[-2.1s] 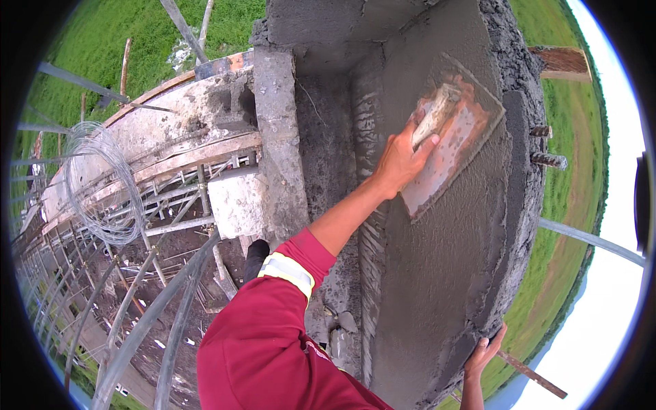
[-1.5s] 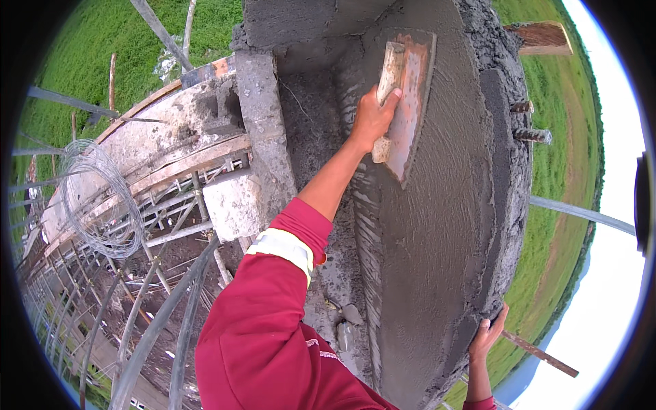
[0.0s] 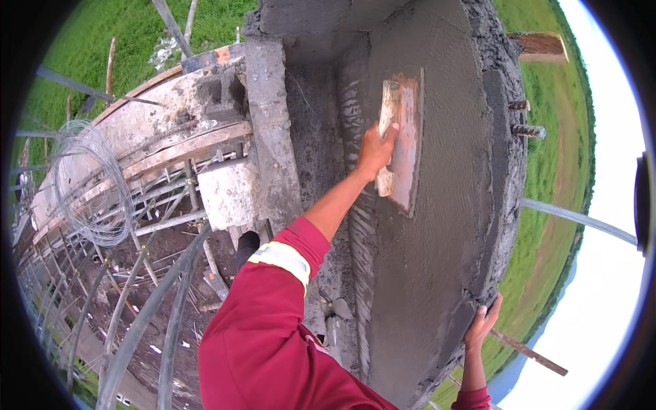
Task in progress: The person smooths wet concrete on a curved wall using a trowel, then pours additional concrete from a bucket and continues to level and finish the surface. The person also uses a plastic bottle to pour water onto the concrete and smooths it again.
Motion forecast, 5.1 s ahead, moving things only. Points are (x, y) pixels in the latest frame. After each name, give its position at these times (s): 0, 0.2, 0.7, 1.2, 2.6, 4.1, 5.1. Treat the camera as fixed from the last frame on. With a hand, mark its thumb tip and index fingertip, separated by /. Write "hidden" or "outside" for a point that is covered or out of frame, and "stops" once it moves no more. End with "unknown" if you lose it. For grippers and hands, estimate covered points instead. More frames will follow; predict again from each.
rectangular wooden plastering float: (400, 141) (392, 124) (406, 99) (394, 90) (461, 36) (392, 84) (393, 69)
left hand: (396, 130)/(392, 137) (391, 115)/(389, 124) (397, 86)/(390, 88) (385, 72)/(383, 82) (439, 33)/(424, 2) (383, 68)/(382, 82) (388, 69)/(380, 62)
right hand: (483, 307)/(498, 290) (484, 307)/(498, 290) (482, 311)/(497, 295) (479, 307)/(494, 290) (475, 316)/(490, 300) (473, 304)/(489, 289) (476, 304)/(491, 290)

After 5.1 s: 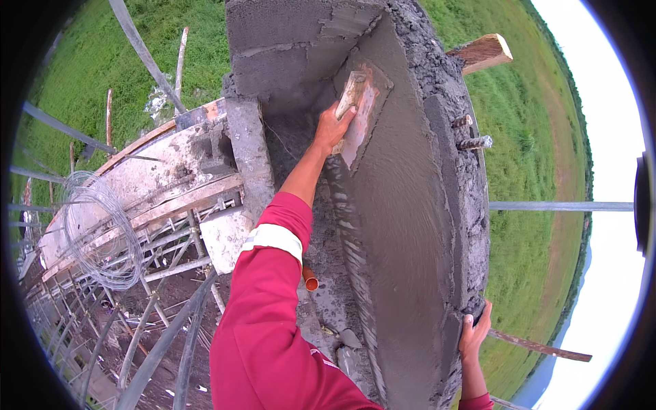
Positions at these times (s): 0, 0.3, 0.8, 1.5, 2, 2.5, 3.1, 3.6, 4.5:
rectangular wooden plastering float: (359, 109) (330, 140) (317, 60) (385, 99) (364, 207) (364, 168) (426, 231) (370, 258) (377, 304)
left hand: (353, 110)/(347, 105) (326, 139)/(313, 127) (323, 84)/(307, 61) (369, 103)/(364, 101) (360, 199)/(362, 204) (356, 161)/(358, 166) (409, 234)/(402, 217) (365, 255)/(367, 253) (371, 295)/(372, 293)
right hand: (467, 315)/(484, 299) (467, 316)/(484, 300) (465, 319)/(481, 301) (469, 316)/(484, 299) (476, 311)/(487, 296) (478, 311)/(490, 297) (477, 303)/(490, 290) (476, 298)/(489, 284) (477, 300)/(492, 283)

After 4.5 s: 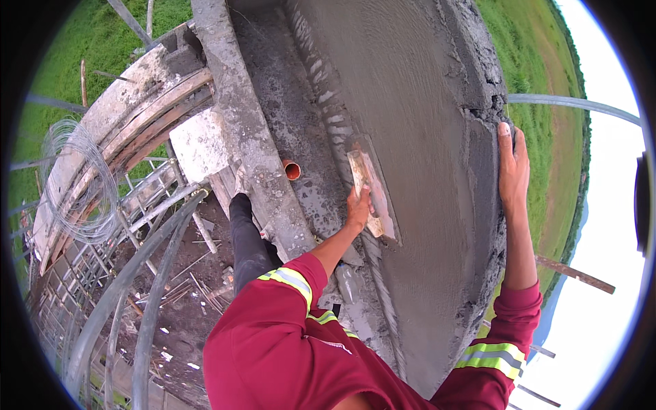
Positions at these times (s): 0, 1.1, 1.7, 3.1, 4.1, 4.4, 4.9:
rectangular wooden plastering float: (374, 192) (319, 40) (404, 201) (328, 82) (384, 305) (380, 315) (368, 342)
pointed metal trowel with yellow-black handle: (352, 256) (352, 256) (352, 256) (352, 256) (352, 256) (352, 256) (340, 247)
left hand: (364, 178)/(366, 179) (312, 30)/(314, 37) (394, 218)/(393, 192) (321, 69)/(319, 72) (380, 315)/(375, 309) (358, 299)/(356, 293) (308, 242)/(316, 226)
right hand: (503, 125)/(512, 127) (494, 130)/(504, 134) (504, 123)/(498, 118) (343, 276)/(344, 269) (367, 312)/(384, 316) (370, 318)/(374, 319) (368, 354)/(365, 352)

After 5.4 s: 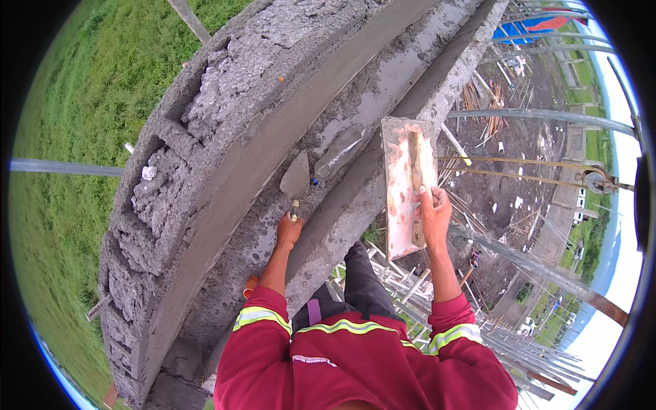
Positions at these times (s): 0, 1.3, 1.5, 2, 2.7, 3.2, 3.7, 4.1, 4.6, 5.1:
rectangular wooden plastering float: (410, 184) (458, 179) (454, 177) (470, 189) (511, 124) (531, 81) (533, 67) (530, 49) (525, 28) (519, 16)
pointed metal trowel with yellow-black handle: (295, 181) (366, 121) (458, 121) (491, 163) (528, 112) (546, 75) (544, 60) (538, 43) (533, 21) (524, 10)
left hand: (302, 216)/(293, 215) (366, 165)/(351, 158) (439, 174)/(429, 156) (393, 172)/(382, 150) (411, 142)/(390, 112) (466, 62)/(453, 43) (470, 60)/(453, 40) (476, 44)/(457, 28) (486, 38)/(474, 22) (485, 39)/(471, 23)
right hand: (421, 194)/(426, 190) (459, 183)/(453, 179) (452, 176)/(446, 175) (478, 187)/(468, 189) (520, 125)/(511, 126) (541, 84)/(533, 83) (540, 69)/(536, 70) (536, 51)/(531, 51) (533, 22)/(527, 25) (525, 11)/(519, 13)

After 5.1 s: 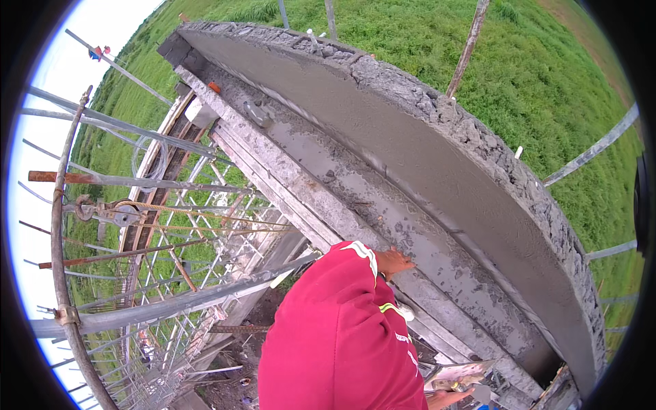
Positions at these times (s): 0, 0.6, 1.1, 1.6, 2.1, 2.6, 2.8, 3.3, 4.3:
rectangular wooden plastering float: (458, 376) (452, 384) (456, 380) (449, 393) outside outside outside outside outside
pointed metal trowel with yellow-black handle: (480, 393) (472, 402) (477, 397) (466, 408) outside outside outside outside (569, 397)
left hand: (384, 280)/(413, 266) (401, 284)/(408, 266) (401, 285)/(410, 267) (442, 320)/(462, 300) (458, 335)/(485, 321) (490, 363)/(512, 349) (489, 361)/(510, 349) (487, 363)/(508, 349) (560, 397)/(559, 392)
right hand: (471, 387)/(468, 381) (467, 397)/(463, 390) (469, 396)/(464, 388) (450, 407)/(444, 404) outside outside outside outside outside

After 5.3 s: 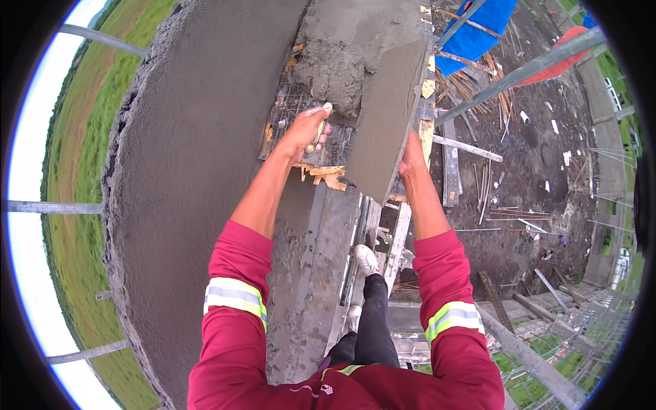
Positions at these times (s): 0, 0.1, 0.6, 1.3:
rectangular wooden plastering float: (390, 120) (398, 114) (380, 117) (397, 139)
left hand: (334, 114)/(334, 118) (327, 118)/(319, 107) (305, 129)/(298, 119) (325, 124)/(334, 127)
right hand: (396, 110)/(380, 110) (410, 109)/(393, 107) (391, 110)/(376, 113) (401, 137)/(386, 134)

